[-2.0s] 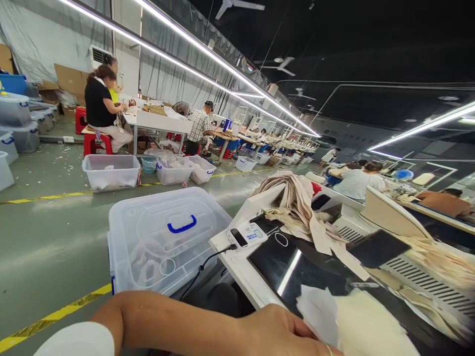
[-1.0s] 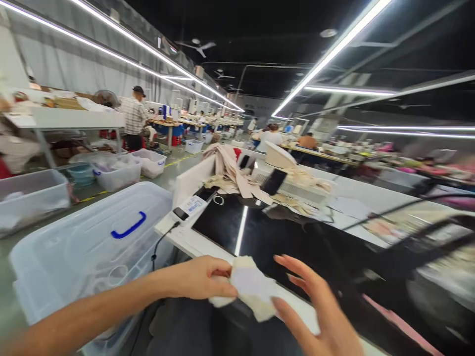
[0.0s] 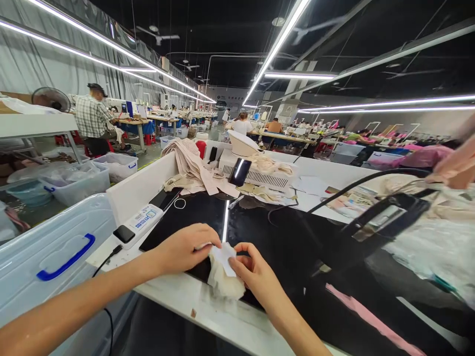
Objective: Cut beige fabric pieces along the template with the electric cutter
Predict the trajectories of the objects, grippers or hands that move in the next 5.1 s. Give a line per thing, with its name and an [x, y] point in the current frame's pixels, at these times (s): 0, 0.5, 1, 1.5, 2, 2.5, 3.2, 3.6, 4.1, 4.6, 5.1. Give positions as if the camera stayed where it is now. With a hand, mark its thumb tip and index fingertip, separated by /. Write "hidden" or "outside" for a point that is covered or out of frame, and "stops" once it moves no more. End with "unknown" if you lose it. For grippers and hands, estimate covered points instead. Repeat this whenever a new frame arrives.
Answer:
left hand: [209, 246]/[222, 248] [220, 253]/[236, 260] [224, 256]/[237, 262] [231, 253]/[237, 260] [232, 252]/[236, 260] [233, 254]/[238, 261] stops
right hand: [228, 254]/[233, 252] [246, 268]/[240, 263] [239, 251]/[235, 252] [227, 273]/[220, 267] [236, 264]/[231, 267] [243, 272]/[240, 268] [244, 280]/[235, 277] [245, 266]/[244, 275] [246, 278]/[243, 276] [240, 287]/[231, 281] [242, 276]/[237, 282]

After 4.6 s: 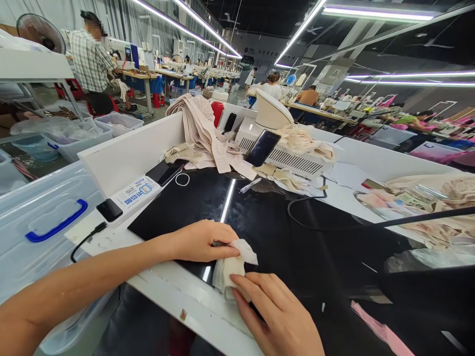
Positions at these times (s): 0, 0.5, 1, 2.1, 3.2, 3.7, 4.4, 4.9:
left hand: [238, 252]/[243, 258] [238, 253]/[244, 258] [238, 256]/[244, 259] [238, 256]/[244, 261] [236, 256]/[241, 259] [236, 256]/[240, 262] [240, 262]/[234, 264] [238, 257]/[239, 261]
right hand: [242, 290]/[231, 279] [247, 277]/[238, 281] [249, 286]/[248, 283] [253, 273]/[247, 272] [244, 290]/[230, 279] [249, 282]/[240, 277] [256, 269]/[251, 270] [238, 289]/[228, 284]

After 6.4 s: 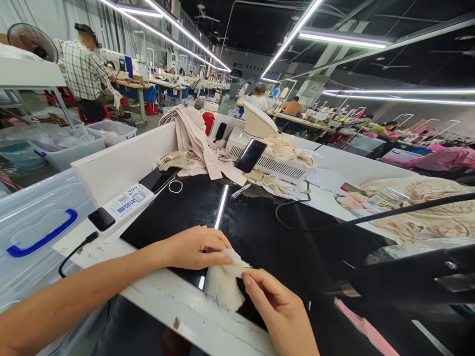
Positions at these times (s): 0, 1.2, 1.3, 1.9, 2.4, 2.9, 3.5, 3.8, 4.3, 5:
stack of beige fabric pieces with paper template: [226, 275] [226, 266] [226, 266] [227, 271] [226, 269] [227, 267] [230, 273] [228, 271] [229, 264] [229, 269]
left hand: [231, 262]/[230, 267] [231, 260]/[226, 268] [232, 260]/[225, 268] [234, 260]/[226, 266] [233, 265]/[233, 265] [234, 264]/[231, 266] [233, 272]/[228, 268] [233, 264]/[236, 266] [232, 263]/[232, 266] [232, 256]/[221, 265]
right hand: [243, 276]/[237, 276] [224, 283]/[214, 273] [223, 282]/[213, 272] [238, 269]/[233, 266] [230, 291]/[217, 285] [228, 289]/[216, 284] [240, 271]/[235, 272] [242, 282]/[238, 279] [229, 281]/[219, 267] [236, 271]/[227, 262]

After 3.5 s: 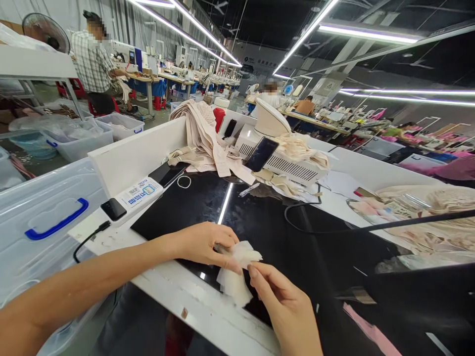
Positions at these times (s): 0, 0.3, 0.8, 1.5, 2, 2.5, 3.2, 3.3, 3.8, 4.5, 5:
left hand: [241, 270]/[235, 265] [240, 262]/[243, 264] [239, 261]/[239, 264] [240, 254]/[228, 262] [235, 258]/[235, 262] [236, 258]/[235, 263] [238, 259]/[237, 263] [238, 261]/[236, 264] [238, 262]/[238, 263] [239, 263]/[238, 263] [239, 269]/[237, 265]
right hand: [248, 270]/[242, 270] [249, 280]/[246, 277] [236, 278]/[226, 264] [244, 269]/[235, 259] [246, 270]/[242, 266] [235, 288]/[227, 278] [253, 270]/[246, 273] [253, 268]/[248, 270] [244, 288]/[238, 285] [240, 279]/[230, 277] [249, 268]/[241, 272]

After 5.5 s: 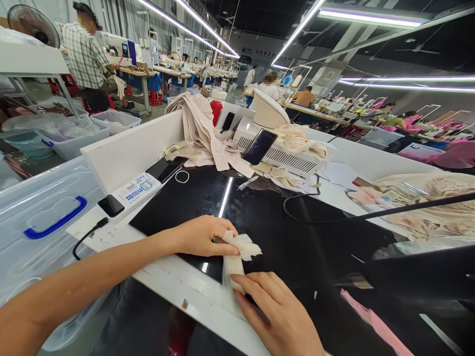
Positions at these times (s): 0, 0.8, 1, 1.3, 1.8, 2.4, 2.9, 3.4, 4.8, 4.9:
right hand: [244, 287]/[231, 280] [246, 275]/[236, 271] [252, 263]/[245, 264] [255, 278]/[249, 274] [244, 290]/[233, 285] [242, 290]/[233, 284] [248, 281]/[242, 286] [254, 268]/[249, 272] [255, 282]/[247, 290] [256, 280]/[249, 289]

